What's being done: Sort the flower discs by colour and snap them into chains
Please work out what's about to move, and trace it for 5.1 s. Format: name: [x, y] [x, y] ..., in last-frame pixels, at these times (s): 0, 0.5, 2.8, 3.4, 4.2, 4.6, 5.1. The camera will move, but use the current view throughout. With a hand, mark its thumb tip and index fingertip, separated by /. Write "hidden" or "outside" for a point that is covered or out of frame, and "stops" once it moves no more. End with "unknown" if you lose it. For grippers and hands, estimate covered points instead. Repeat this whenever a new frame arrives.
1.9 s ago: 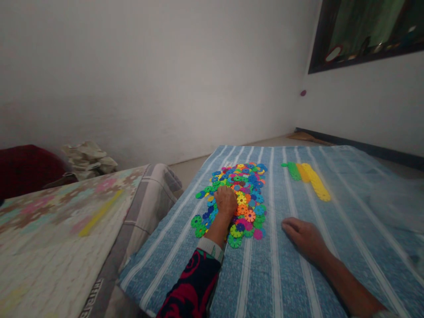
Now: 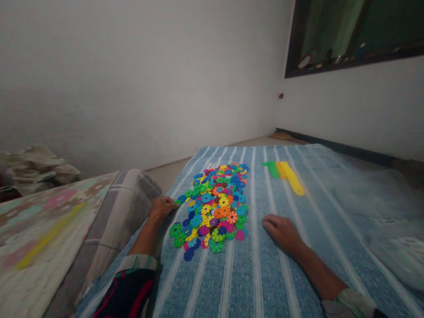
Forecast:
green flower disc: [178, 203] [189, 198] hidden [266, 164] stops
left hand: [178, 205]/[173, 207] [188, 200]/[187, 199] [256, 164]/[259, 164] [208, 188]/[210, 192] [191, 211]/[193, 211] [187, 218]/[190, 219] [187, 219]/[190, 220]

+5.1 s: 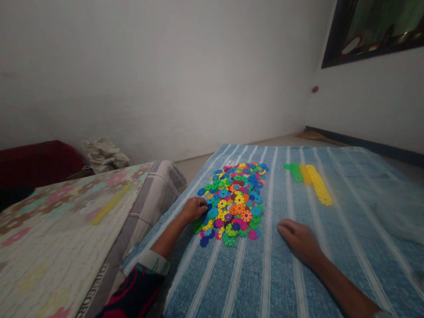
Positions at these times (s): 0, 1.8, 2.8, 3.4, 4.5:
green flower disc: hidden [216, 194] hidden [298, 177] [298, 177]
left hand: [205, 208]/[207, 209] [212, 193]/[208, 193] [291, 173]/[292, 172] [281, 185]/[283, 186] [251, 215]/[246, 206]
right hand: [280, 226]/[277, 231] [305, 206]/[299, 209] [299, 207]/[294, 211] [302, 211]/[298, 215] [302, 212]/[299, 215]

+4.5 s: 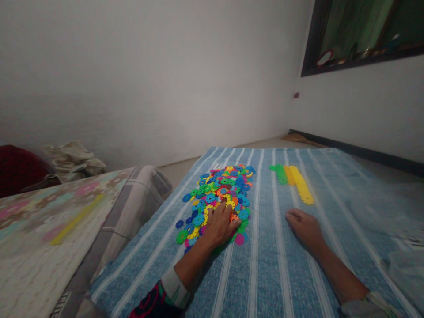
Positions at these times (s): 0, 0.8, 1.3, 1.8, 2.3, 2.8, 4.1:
orange-yellow flower disc: hidden hidden [221, 208] [252, 192] [289, 178] [290, 178] [292, 182]
left hand: [239, 221]/[234, 211] [217, 210]/[218, 213] [219, 208]/[217, 208] [249, 192]/[249, 193] [286, 180]/[288, 181] [286, 179]/[289, 178] [207, 213]/[207, 210]
right hand: [287, 214]/[285, 217] [288, 214]/[285, 218] [288, 214]/[285, 217] [291, 206]/[290, 209] [302, 199]/[298, 204] [299, 201]/[295, 205] [300, 209]/[298, 212]

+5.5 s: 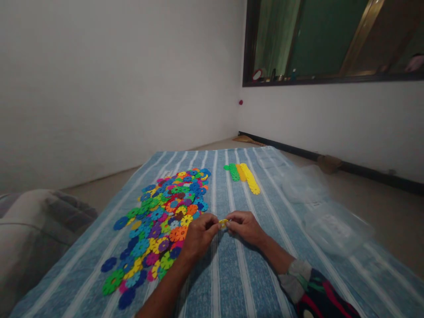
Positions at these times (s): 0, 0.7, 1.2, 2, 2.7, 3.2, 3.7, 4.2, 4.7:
yellow flower disc: [223, 225] [257, 194] [259, 196] [259, 196] [257, 193] stops
yellow flower disc: hidden hidden hidden hidden [185, 222] [209, 219] [223, 212] [261, 189] [258, 193]
left hand: [221, 225]/[218, 231] [161, 222]/[161, 229] [161, 230]/[165, 232] [165, 245]/[163, 245] [185, 223]/[185, 225] [206, 220]/[207, 221] [212, 224]/[214, 228] [202, 219]/[203, 216] [196, 221]/[196, 218]
right hand: [225, 226]/[223, 225] [263, 193]/[259, 194] [264, 194]/[263, 193] [264, 192]/[264, 192] [267, 192]/[264, 193] [219, 219]/[218, 218] [228, 208]/[228, 211] [267, 188]/[264, 192] [262, 190]/[258, 193]

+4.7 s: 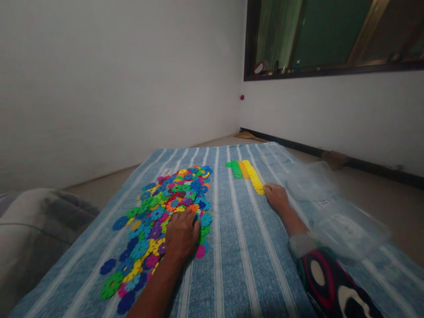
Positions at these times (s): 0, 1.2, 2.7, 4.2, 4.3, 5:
left hand: [198, 220]/[198, 217] [191, 214]/[194, 211] unknown

